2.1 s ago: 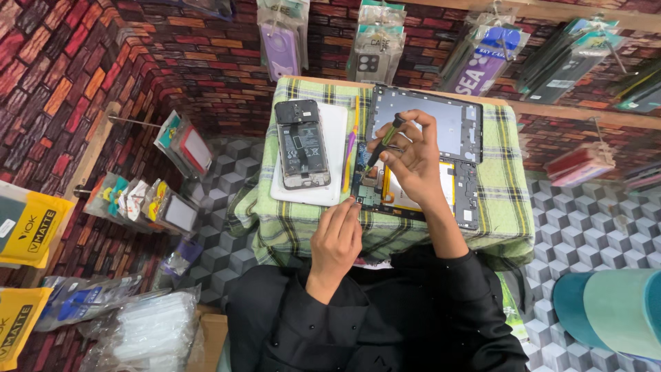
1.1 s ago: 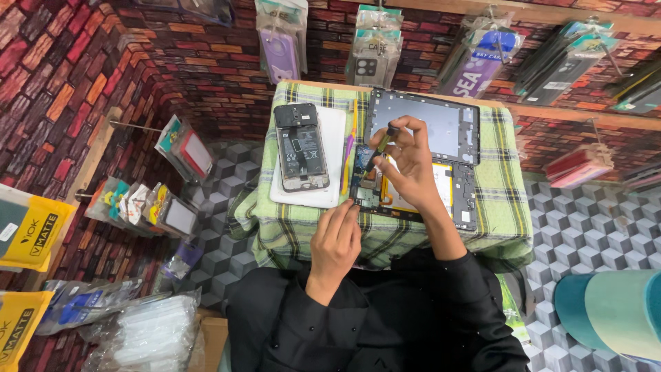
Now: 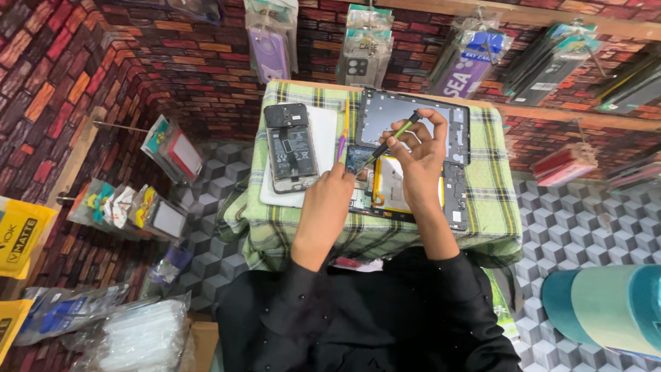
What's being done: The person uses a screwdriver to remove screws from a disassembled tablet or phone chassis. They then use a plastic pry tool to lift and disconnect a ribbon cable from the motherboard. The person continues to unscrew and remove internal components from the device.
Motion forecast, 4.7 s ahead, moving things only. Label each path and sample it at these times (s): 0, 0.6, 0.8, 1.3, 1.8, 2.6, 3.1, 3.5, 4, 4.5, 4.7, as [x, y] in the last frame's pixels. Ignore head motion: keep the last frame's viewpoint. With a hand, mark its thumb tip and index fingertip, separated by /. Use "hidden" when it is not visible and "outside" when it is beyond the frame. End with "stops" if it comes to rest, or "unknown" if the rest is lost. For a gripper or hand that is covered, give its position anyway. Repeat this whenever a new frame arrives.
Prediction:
black and green screwdriver: [388, 143] [388, 143] [387, 142] [388, 142] [393, 140] [418, 133] [416, 133] [383, 148] [367, 160] [367, 160] [373, 153]
left hand: [342, 187]/[343, 183] [342, 182]/[347, 180] [349, 181]/[350, 180] [350, 178]/[348, 180] [354, 171]/[349, 167] [378, 132]/[374, 118] [359, 143]/[371, 127] [361, 204]/[357, 202] [354, 225]/[340, 243] [353, 220]/[347, 215] [353, 218]/[349, 216]
right hand: [389, 142]/[418, 112] [391, 142]/[420, 112] [389, 141]/[418, 113] [389, 142]/[417, 113] [395, 138]/[425, 112] [416, 131]/[453, 113] [409, 133]/[447, 112] [376, 150]/[408, 120] [359, 164]/[380, 131] [361, 161]/[376, 127] [367, 152]/[386, 121]

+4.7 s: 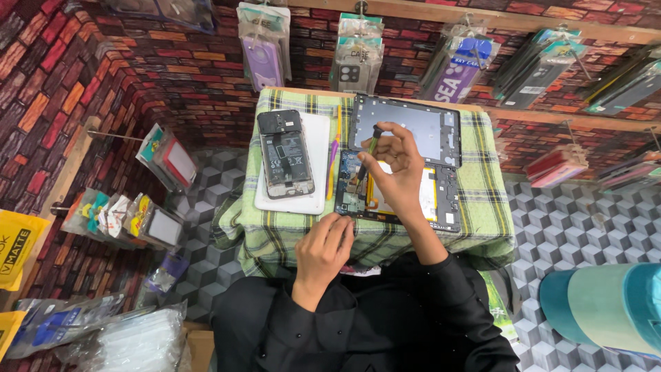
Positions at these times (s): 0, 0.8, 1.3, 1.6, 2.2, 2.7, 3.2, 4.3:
black and green screwdriver: [368, 156] [376, 146] [392, 137] [398, 138] [412, 209] [408, 239] [387, 258] [387, 257]
right hand: [362, 156]/[380, 124] [370, 149]/[393, 115] [383, 144]/[411, 110] [386, 143]/[415, 112] [396, 208]/[438, 198] [389, 235]/[423, 235] [369, 248]/[394, 269] [377, 249]/[388, 272]

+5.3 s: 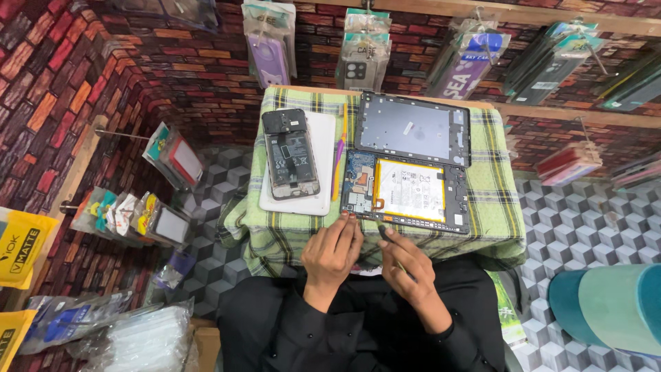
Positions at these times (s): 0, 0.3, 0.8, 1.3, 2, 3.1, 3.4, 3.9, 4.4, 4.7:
black and green screwdriver: [393, 254] [392, 258] [388, 254] [388, 243] [422, 251] [533, 200] [497, 198] [490, 201] stops
small silver metal shield plate: [357, 199] [357, 199] [357, 199] [357, 197] [345, 194] [357, 197] [355, 198] [356, 196] hidden hidden
left hand: [352, 221]/[350, 216] [353, 221]/[350, 214] [354, 222]/[351, 214] [353, 224]/[353, 212] [343, 225]/[342, 201] [357, 227]/[365, 207] [356, 226]/[363, 207] [359, 221]/[364, 207] [359, 207]/[362, 203] [361, 207]/[366, 191]
right hand: [385, 242]/[399, 269] [379, 249]/[397, 270] [375, 245]/[395, 263] [375, 238]/[397, 257] [419, 249]/[454, 252] [524, 189]/[580, 195] [487, 191]/[536, 179] [471, 198]/[520, 187] [468, 200]/[516, 190] [469, 201]/[516, 191]

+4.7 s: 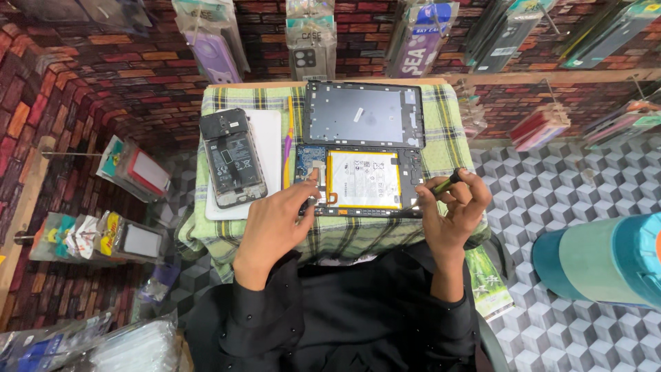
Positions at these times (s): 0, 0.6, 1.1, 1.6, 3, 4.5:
left hand: [311, 207]/[314, 190] [322, 205]/[329, 190] [384, 227]/[392, 207] [386, 227]/[394, 207] [384, 224]/[393, 208] [395, 214]/[394, 211]
right hand: [421, 187]/[462, 174] [419, 187]/[460, 174] [416, 188]/[457, 173] [406, 192]/[446, 169] [433, 203]/[463, 183] [433, 202]/[463, 182]

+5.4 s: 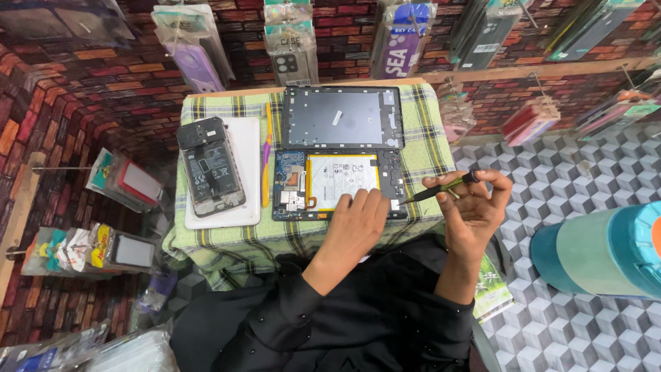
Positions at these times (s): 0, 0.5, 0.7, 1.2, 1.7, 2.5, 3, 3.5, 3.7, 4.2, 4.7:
black and green screwdriver: [439, 189] [442, 188] [444, 189] [431, 193] [430, 195] [427, 196] [425, 196] [425, 196] [426, 197] [423, 202] [426, 203]
left hand: [372, 215]/[377, 206] [332, 126]/[327, 126] [332, 129]/[327, 129] [386, 218]/[389, 202] stops
right hand: [440, 192]/[477, 174] [444, 194]/[481, 174] [442, 195]/[479, 176] [429, 198]/[463, 177] [426, 201]/[460, 177] [424, 201]/[455, 178] [423, 200]/[452, 180] [423, 202]/[452, 180] [416, 201]/[450, 183] [416, 208]/[443, 192] [432, 207]/[454, 190]

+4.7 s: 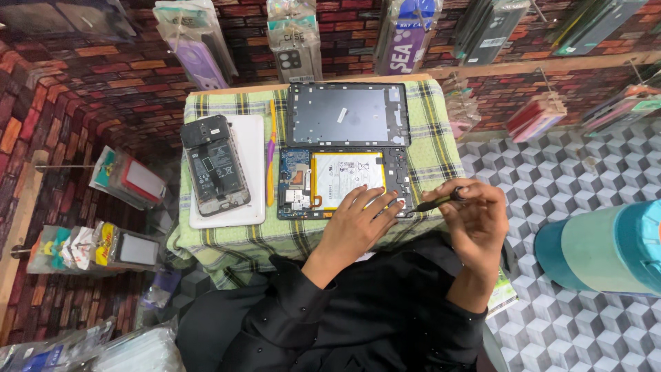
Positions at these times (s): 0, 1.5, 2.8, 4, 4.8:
black and green screwdriver: [435, 203] [437, 197] [455, 174] [444, 161] [441, 166]
left hand: [394, 221]/[400, 203] [401, 218]/[406, 207] [391, 187]/[390, 183] [331, 115]/[328, 114] [330, 112]/[328, 114]
right hand: [441, 207]/[464, 190] [434, 208]/[469, 188] [453, 178]/[497, 167] [441, 165]/[481, 155] [436, 170]/[474, 158]

